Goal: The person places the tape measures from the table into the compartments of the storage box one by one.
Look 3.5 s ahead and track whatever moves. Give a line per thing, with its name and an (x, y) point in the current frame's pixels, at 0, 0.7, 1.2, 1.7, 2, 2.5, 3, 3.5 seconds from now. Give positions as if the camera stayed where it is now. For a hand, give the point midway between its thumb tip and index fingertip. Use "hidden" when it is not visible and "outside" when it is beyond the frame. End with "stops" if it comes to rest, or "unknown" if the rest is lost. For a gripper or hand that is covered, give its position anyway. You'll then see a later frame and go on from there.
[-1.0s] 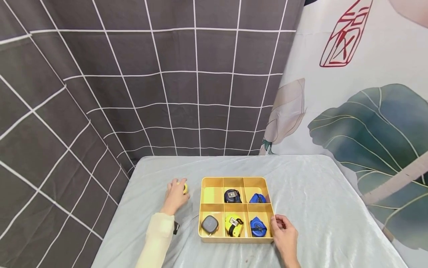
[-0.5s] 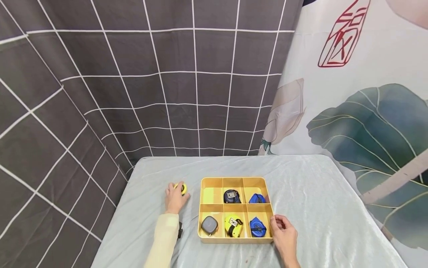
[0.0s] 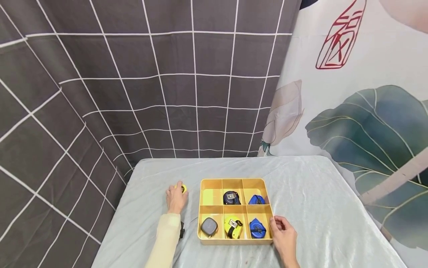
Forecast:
yellow round tape measure: (182, 188) (197, 184) (211, 189) (212, 192) (215, 194) hidden hidden hidden
left hand: (187, 188) (202, 183) (215, 190) (217, 191) (219, 196) (220, 199) stops

